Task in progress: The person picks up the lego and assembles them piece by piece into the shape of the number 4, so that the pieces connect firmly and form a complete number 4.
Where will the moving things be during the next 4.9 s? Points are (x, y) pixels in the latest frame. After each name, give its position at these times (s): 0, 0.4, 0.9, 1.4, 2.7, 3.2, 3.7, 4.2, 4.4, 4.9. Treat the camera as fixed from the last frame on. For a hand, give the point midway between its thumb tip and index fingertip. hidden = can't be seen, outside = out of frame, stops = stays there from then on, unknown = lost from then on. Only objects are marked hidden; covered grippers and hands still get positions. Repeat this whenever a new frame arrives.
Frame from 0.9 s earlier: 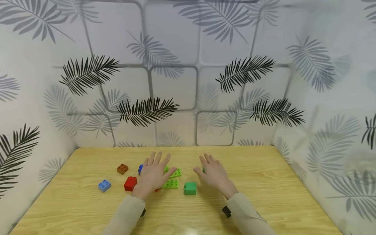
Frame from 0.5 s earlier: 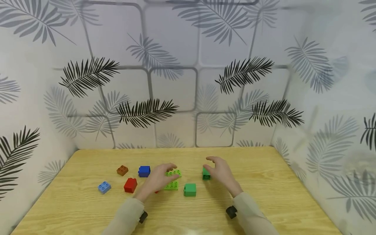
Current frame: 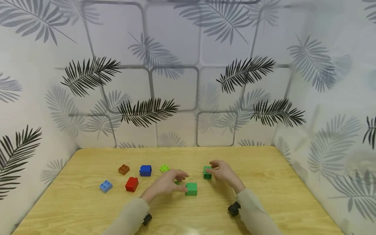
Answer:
green square lego brick: (192, 189) (192, 189) (192, 188) (191, 182) (193, 172) stops
green square lego brick: (207, 172) (206, 172) (205, 174) (202, 176) (194, 182) stops
left hand: (190, 177) (191, 180) (192, 182) (190, 177) (196, 169) (197, 171) (197, 172) stops
right hand: (207, 162) (204, 166) (204, 167) (200, 171) (195, 175) (195, 174) (196, 175) (195, 175) (196, 174) (196, 168)

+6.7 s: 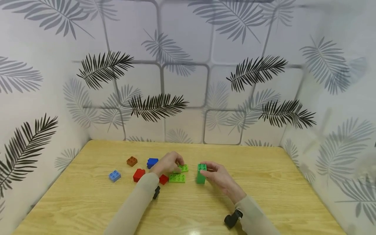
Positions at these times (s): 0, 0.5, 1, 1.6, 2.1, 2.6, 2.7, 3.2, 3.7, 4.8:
long lime green lego plate: (183, 168) (184, 168) (186, 163) (191, 162) (197, 164) stops
left hand: (184, 165) (186, 164) (189, 160) (194, 158) (200, 161) (203, 161) (203, 161) (203, 162) (204, 160) (183, 164)

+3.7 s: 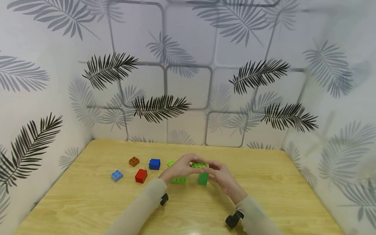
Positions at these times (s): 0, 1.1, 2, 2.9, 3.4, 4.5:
long lime green lego plate: (179, 180) (179, 180) (181, 179) (184, 162) (188, 162) (193, 164)
left hand: (206, 162) (185, 165) (182, 175) (189, 160) (193, 158) (200, 159)

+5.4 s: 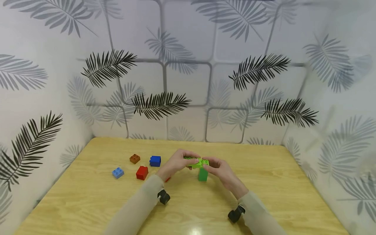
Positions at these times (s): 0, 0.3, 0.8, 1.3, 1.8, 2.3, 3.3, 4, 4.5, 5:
small flat red lego plate: (167, 180) (167, 180) (167, 180) (167, 180) (167, 180) (166, 177) (173, 169) (180, 165) (186, 166) (187, 166)
left hand: (200, 155) (199, 155) (192, 155) (181, 154) (172, 169) (170, 173) (179, 165) (185, 160) (191, 160) (192, 160)

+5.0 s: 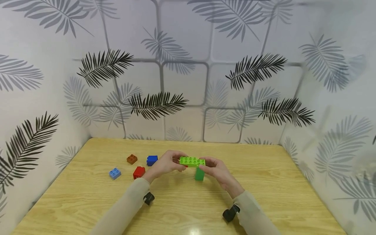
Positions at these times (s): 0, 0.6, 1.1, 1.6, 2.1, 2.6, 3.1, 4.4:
small square lime green lego plate: (171, 161) (171, 161) (171, 161) (171, 161) (171, 161) (171, 164) (172, 161) (185, 149)
left hand: (189, 160) (189, 156) (188, 155) (179, 152) (175, 155) (174, 162) (175, 158) (188, 146)

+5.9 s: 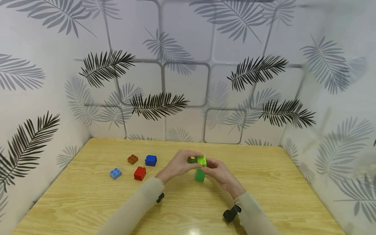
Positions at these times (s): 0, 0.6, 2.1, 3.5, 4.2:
left hand: (203, 158) (203, 159) (203, 159) (170, 150) (158, 156)

